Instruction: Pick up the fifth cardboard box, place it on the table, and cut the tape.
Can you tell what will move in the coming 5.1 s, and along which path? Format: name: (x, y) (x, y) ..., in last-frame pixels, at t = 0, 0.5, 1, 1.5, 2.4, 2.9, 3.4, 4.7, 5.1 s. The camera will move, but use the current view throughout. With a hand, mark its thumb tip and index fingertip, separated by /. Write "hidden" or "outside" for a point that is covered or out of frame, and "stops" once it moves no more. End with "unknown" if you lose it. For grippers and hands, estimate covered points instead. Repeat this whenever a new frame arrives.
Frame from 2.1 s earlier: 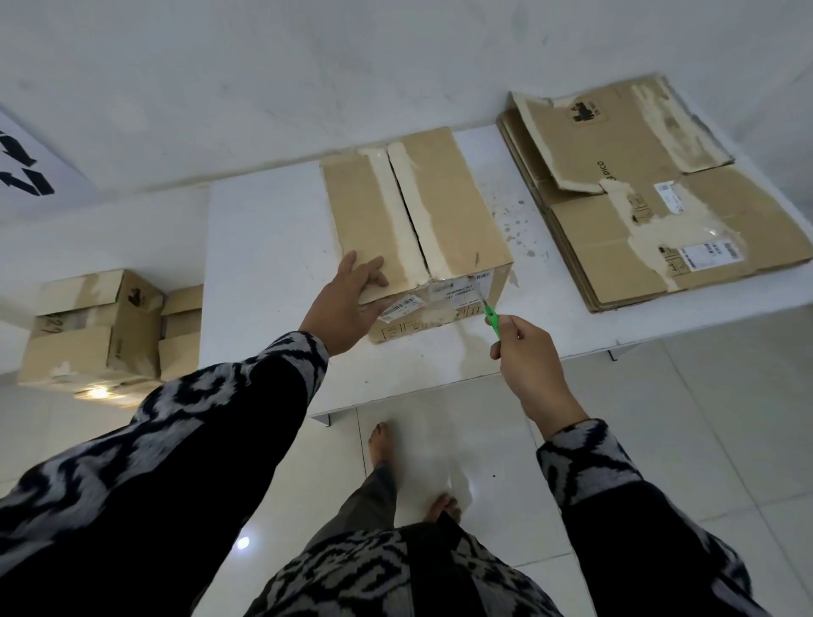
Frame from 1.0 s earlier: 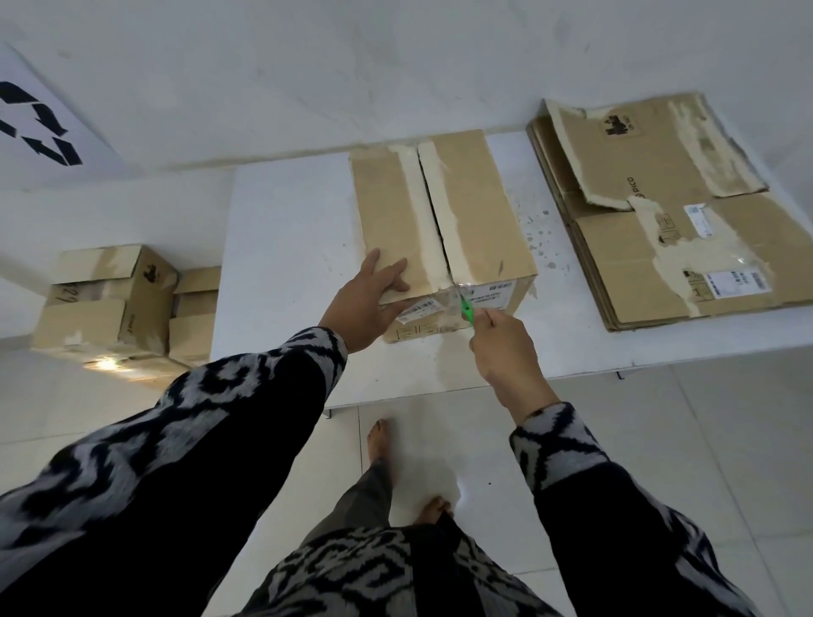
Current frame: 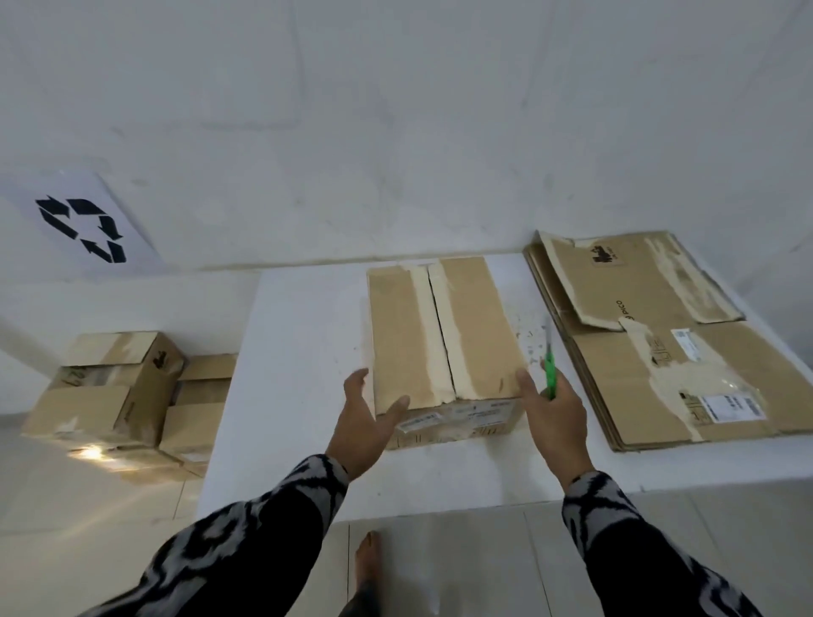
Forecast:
brown cardboard box with tape strip: (445, 347) (422, 345) (397, 345) (444, 326) (444, 334) stops
green-handled knife: (549, 366) (556, 325) (521, 327) (516, 370) (456, 414) (454, 401) (456, 394) (492, 422) (496, 443)
left hand: (407, 397)/(374, 368) (392, 381)/(337, 389) (393, 360)/(336, 341) (411, 342)/(405, 317) (406, 364)/(399, 366) (403, 374)/(405, 353) (402, 376)/(405, 356) (404, 376)/(404, 354) (423, 349)/(417, 362)
right hand: (516, 369)/(523, 373) (527, 326)/(543, 326) (503, 331)/(508, 328) (481, 369)/(517, 380) (472, 415)/(462, 416) (467, 408)/(465, 418) (469, 408)/(466, 410) (508, 435)/(480, 430) (511, 453)/(481, 450)

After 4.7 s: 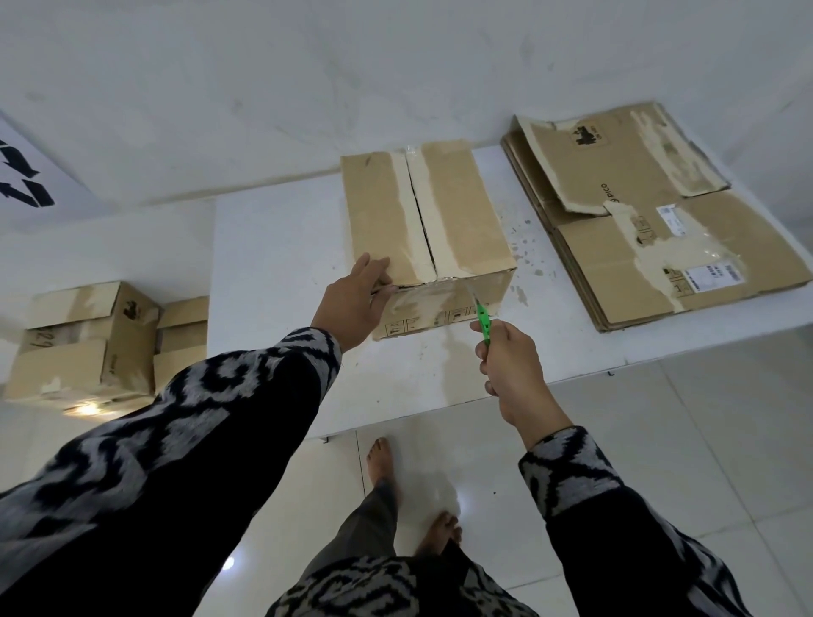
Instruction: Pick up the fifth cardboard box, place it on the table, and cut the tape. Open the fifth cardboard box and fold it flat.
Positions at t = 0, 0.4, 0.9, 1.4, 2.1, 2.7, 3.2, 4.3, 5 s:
brown cardboard box with tape strip: (427, 235) (428, 231) (433, 234) (429, 230) (426, 231) (423, 232) (445, 224) (444, 212) (382, 190)
green-handled knife: (483, 317) (489, 336) (486, 335) (466, 307) (447, 304) (488, 240) (554, 266) (545, 321) (545, 321)
left hand: (388, 284)/(385, 261) (404, 251)/(399, 267) (438, 233)/(432, 246) (440, 228)/(427, 246) (392, 249)/(387, 227) (399, 287)/(375, 237) (401, 289)/(377, 239) (374, 267)/(358, 274) (380, 248)/(361, 223)
right hand: (500, 326)/(471, 325) (504, 343)/(475, 344) (500, 335)/(472, 344) (479, 309)/(457, 322) (462, 307)/(437, 318) (469, 273)/(485, 233) (542, 248)/(535, 274) (423, 282)/(450, 234) (432, 191)/(424, 179)

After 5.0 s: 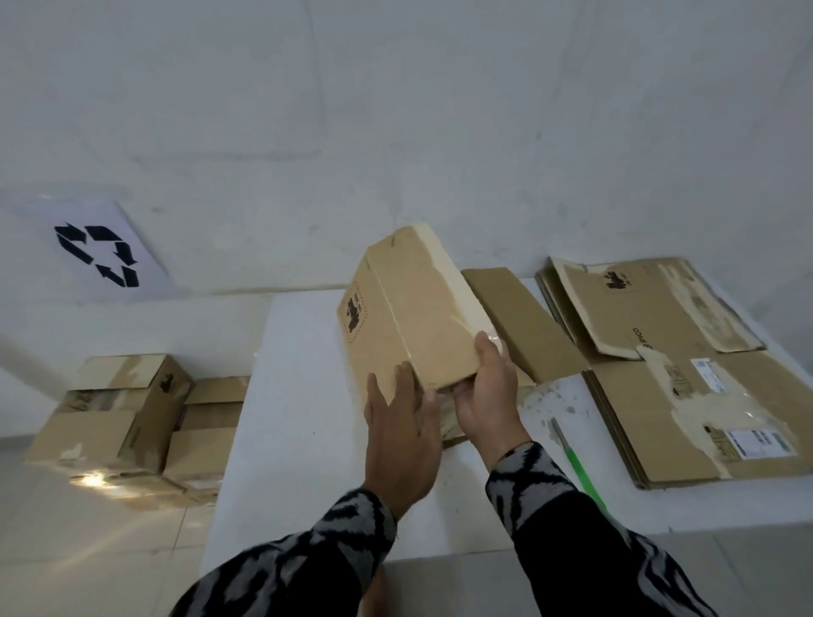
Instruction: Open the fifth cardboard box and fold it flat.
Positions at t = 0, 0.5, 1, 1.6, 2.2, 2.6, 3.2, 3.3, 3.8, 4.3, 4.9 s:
brown cardboard box with tape strip: (432, 331) (414, 320) (425, 322) (424, 337) (423, 341) (412, 393) (410, 405) (410, 405) (413, 396) (486, 373) (751, 339)
left hand: (426, 387)/(410, 357) (378, 387)/(372, 350) (317, 341)/(320, 340) (404, 327)/(373, 295) (400, 331)/(363, 377) (377, 373)/(360, 407) (352, 481)/(326, 448) (345, 474)/(312, 449) (335, 428)/(328, 435) (403, 404)/(391, 398) (655, 366)/(633, 359)
right hand: (477, 336)/(470, 323) (509, 352)/(509, 341) (543, 315)/(550, 298) (452, 323)/(491, 298) (453, 328)/(486, 380) (445, 362)/(460, 400) (469, 476)/(496, 462) (474, 483)/(506, 473) (493, 447)/(505, 444) (576, 409)/(569, 391) outside

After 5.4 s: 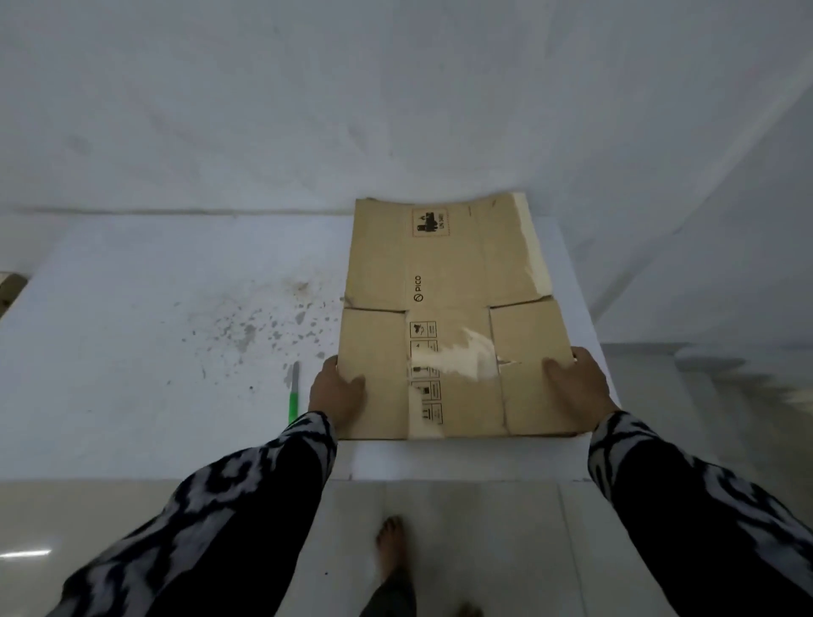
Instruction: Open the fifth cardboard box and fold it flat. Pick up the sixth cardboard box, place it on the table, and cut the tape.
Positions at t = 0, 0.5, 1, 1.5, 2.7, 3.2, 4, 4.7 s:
left hand: (362, 373)/(341, 361) (366, 370)/(349, 356) (369, 371)/(343, 363) (375, 405)/(377, 401) outside outside outside outside
right hand: (546, 355)/(558, 351) (547, 356)/(560, 347) (546, 366)/(571, 358) (481, 375)/(474, 367) outside outside outside outside

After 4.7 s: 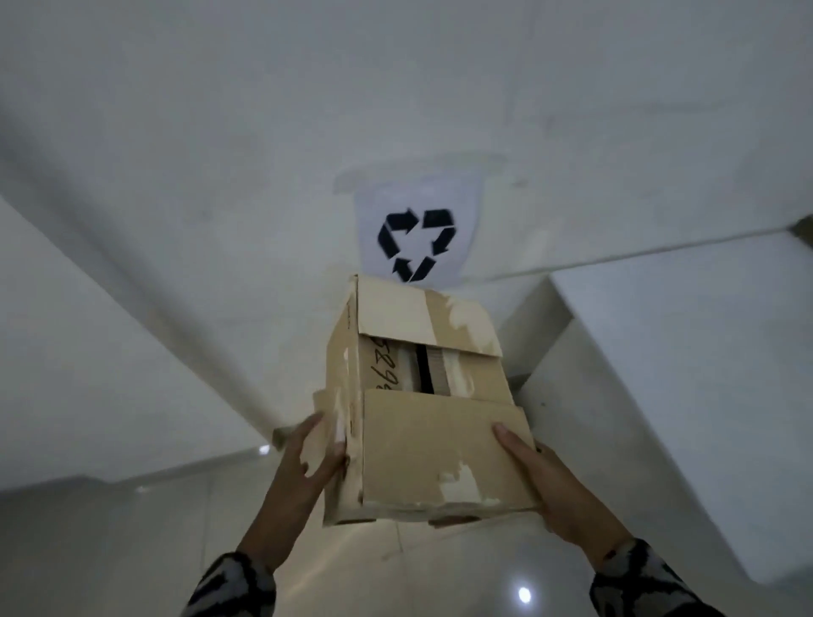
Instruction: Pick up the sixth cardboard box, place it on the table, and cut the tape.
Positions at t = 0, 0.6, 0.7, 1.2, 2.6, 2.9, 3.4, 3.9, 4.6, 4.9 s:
worn cardboard box with handwritten numbers: (423, 405) (775, 408) outside outside outside outside outside outside outside outside
left hand: (344, 432)/(329, 408) outside/(791, 485) outside outside outside outside outside outside/(812, 256) stops
right hand: (491, 427)/(487, 438) outside outside outside outside outside outside outside outside outside

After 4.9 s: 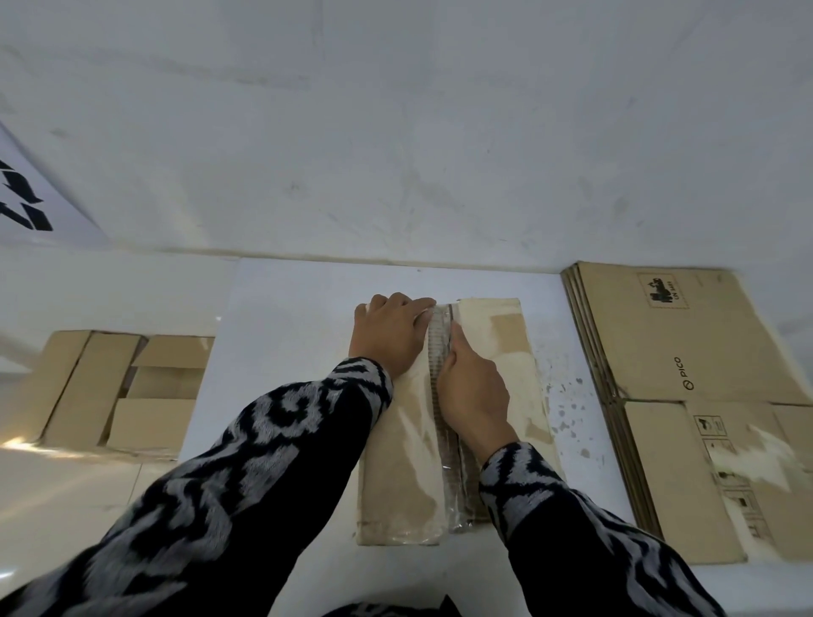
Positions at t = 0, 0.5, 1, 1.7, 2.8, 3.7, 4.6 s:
green-handled knife: (451, 337) (449, 331) (450, 331) (452, 330) (456, 350) (448, 345) (451, 389)
left hand: (425, 307)/(429, 300) (425, 307)/(429, 300) (426, 307)/(429, 301) (426, 309)/(430, 302) (432, 315)/(429, 303) (432, 318)/(430, 304) (424, 374)/(425, 342)
right hand: (454, 347)/(454, 313) (453, 347)/(451, 312) (454, 355)/(455, 312) (460, 359)/(455, 315) (459, 358)/(448, 327) (460, 378)/(452, 366) (465, 402)/(458, 383)

